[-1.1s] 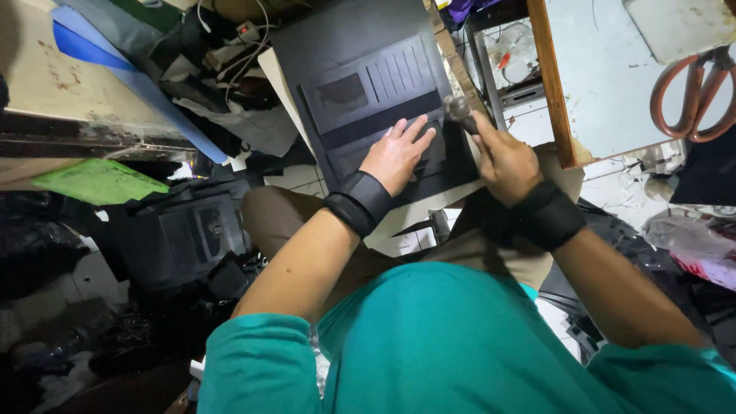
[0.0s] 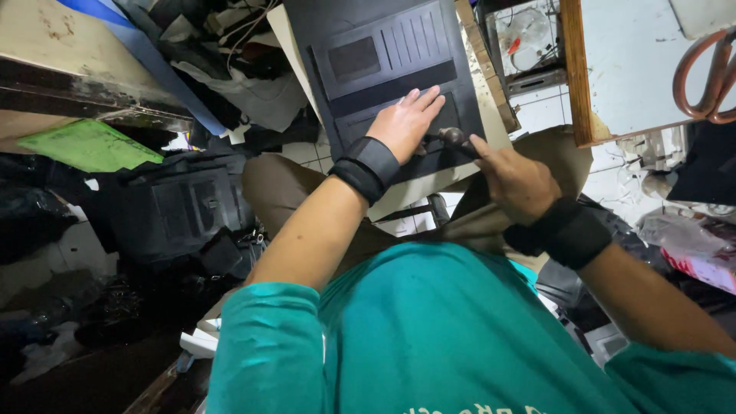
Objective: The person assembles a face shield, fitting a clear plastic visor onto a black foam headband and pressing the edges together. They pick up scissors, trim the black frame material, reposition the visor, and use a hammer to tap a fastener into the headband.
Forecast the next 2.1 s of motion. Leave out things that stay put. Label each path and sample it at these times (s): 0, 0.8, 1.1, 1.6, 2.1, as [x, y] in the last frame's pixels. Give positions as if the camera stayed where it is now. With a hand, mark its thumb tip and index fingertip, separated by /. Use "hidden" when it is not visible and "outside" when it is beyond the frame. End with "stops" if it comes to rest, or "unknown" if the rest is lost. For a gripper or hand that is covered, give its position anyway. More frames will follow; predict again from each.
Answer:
small metal hammer: [459, 140] [419, 156] [407, 158] [443, 151] [457, 145]
left hand: [433, 153]/[445, 98] [375, 155]/[393, 109] [376, 157]/[393, 109] [378, 157]/[395, 108] [370, 161]/[384, 114]
right hand: [482, 168]/[471, 143] [445, 174]/[432, 148] [434, 176]/[417, 151] [465, 170]/[451, 144] [480, 164]/[468, 138]

